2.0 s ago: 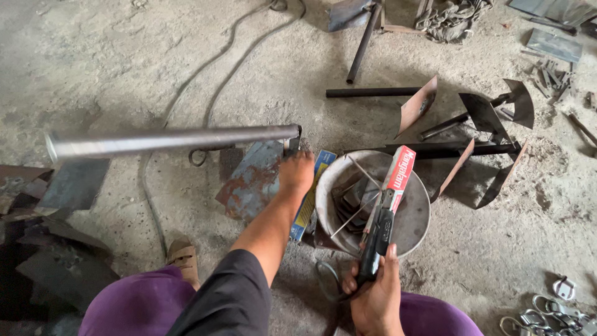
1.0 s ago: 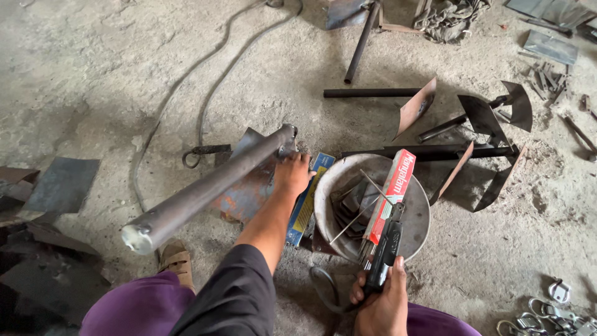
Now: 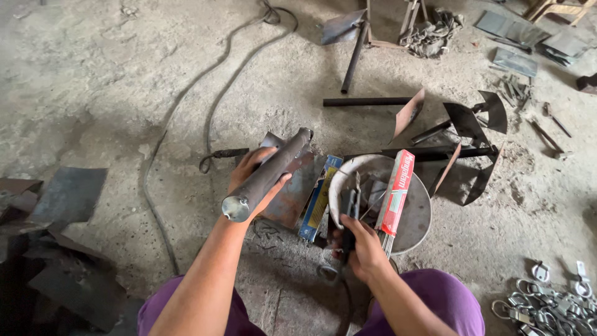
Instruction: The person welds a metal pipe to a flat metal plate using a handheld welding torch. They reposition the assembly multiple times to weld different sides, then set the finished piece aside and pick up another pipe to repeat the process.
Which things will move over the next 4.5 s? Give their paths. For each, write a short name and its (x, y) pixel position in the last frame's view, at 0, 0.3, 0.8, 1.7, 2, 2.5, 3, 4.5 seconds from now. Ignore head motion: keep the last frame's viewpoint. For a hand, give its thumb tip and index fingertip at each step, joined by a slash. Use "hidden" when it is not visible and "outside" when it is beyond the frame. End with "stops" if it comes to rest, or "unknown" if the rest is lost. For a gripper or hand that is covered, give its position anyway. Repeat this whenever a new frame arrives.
metal pipe with attached flat plate: (277, 168) (276, 169) (264, 172) (265, 173) stops
black welding electrode holder with cable: (350, 217) (334, 176) (318, 183) (316, 190) (319, 189) (313, 188) stops
left hand: (289, 177)/(274, 152) (289, 173)/(272, 152) (275, 177)/(256, 158) (275, 182)/(258, 164) (274, 182)/(259, 164) (276, 183)/(264, 163) (277, 183)/(269, 161) (268, 192)/(266, 169)
right hand: (347, 217)/(341, 223) (323, 185)/(332, 188) (303, 199)/(319, 197) (305, 200)/(312, 202) (306, 198)/(316, 197) (297, 208)/(317, 197) stops

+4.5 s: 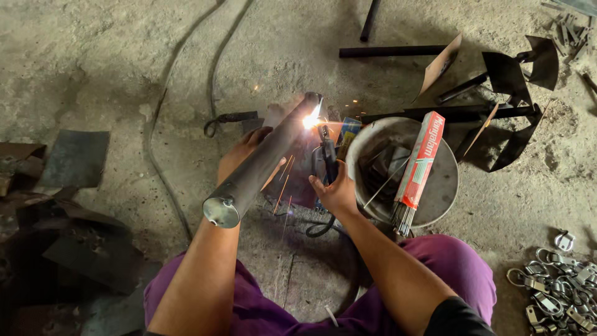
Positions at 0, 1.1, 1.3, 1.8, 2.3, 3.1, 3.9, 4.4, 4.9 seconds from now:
left hand: (280, 162)/(278, 137) (273, 151)/(258, 123) (271, 153)/(258, 124) (268, 150)/(259, 126) (270, 152)/(259, 125) (270, 153)/(260, 125) (263, 148)/(260, 124) (266, 149)/(261, 124) (267, 151)/(261, 124)

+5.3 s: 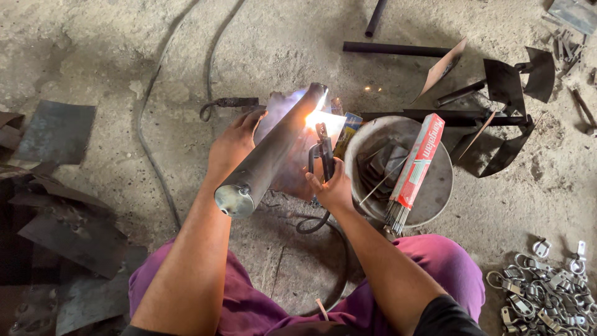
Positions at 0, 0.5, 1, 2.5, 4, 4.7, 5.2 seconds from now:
metal pipe with attached flat plate: (282, 138) (281, 139) (281, 139) (363, 110) (358, 121) stops
black welding electrode holder with cable: (325, 152) (324, 153) (326, 156) (310, 139) (299, 137) stops
left hand: (267, 139)/(262, 112) (278, 141)/(279, 108) (283, 144)/(285, 113) (388, 164)/(388, 106) (376, 196)/(366, 129) (369, 198)/(359, 132) (366, 198)/(356, 131)
right hand: (305, 173)/(331, 157) (306, 174)/(330, 162) (309, 174)/(331, 158) (324, 163)/(322, 139) (309, 160)/(310, 136) (305, 167)/(305, 140) (317, 166)/(320, 136)

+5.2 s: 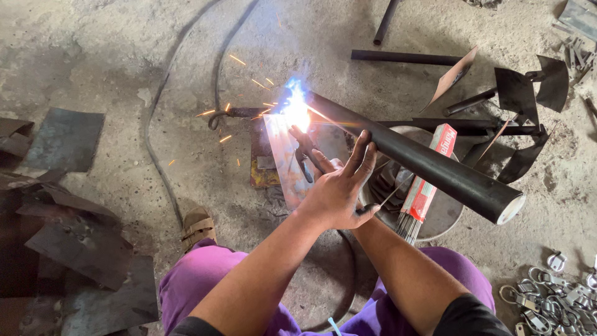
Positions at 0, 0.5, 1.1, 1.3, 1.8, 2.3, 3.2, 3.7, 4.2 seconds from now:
metal pipe with attached flat plate: (368, 134) (363, 132) (361, 133) (360, 132) (360, 132) (361, 133) (340, 144) (333, 68) (265, 124)
black welding electrode holder with cable: (306, 151) (307, 152) (308, 152) (310, 152) (313, 153) (313, 153) (348, 185) (407, 126) (362, 143)
left hand: (378, 211)/(369, 143) (376, 211)/(368, 144) (374, 212)/(370, 146) (373, 212)/(370, 146) (374, 210)/(369, 144) (374, 211)/(371, 145) (352, 152)/(367, 134) (343, 68)/(331, 48) (239, 117)/(227, 117)
right hand: (327, 177)/(330, 146) (343, 177)/(337, 143) (364, 182)/(347, 141) (377, 188)/(356, 140) (345, 178)/(337, 148) (340, 180)/(336, 151) (345, 191)/(349, 171) (410, 150)/(407, 134) (369, 162)/(373, 145)

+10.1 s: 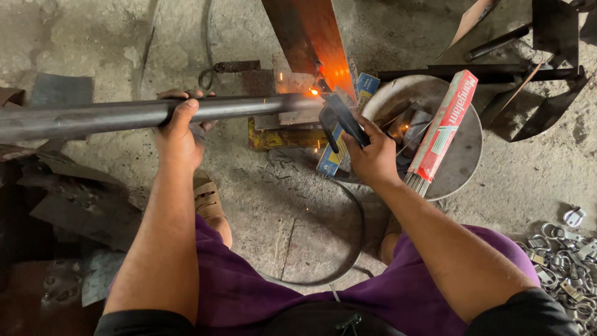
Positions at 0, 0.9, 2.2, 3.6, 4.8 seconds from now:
metal pipe with attached flat plate: (243, 103) (242, 102) (241, 103) (248, 99) (268, 93)
black welding electrode holder with cable: (342, 119) (343, 119) (343, 119) (354, 120) (365, 110)
left hand: (194, 103)/(180, 96) (195, 106)/(182, 97) (196, 104)/(183, 95) (211, 96)/(196, 87) (244, 85)/(226, 78)
right hand: (345, 134)/(354, 112) (347, 137)/(353, 115) (346, 136)/(355, 115) (356, 133)/(364, 113) (370, 128)/(378, 110)

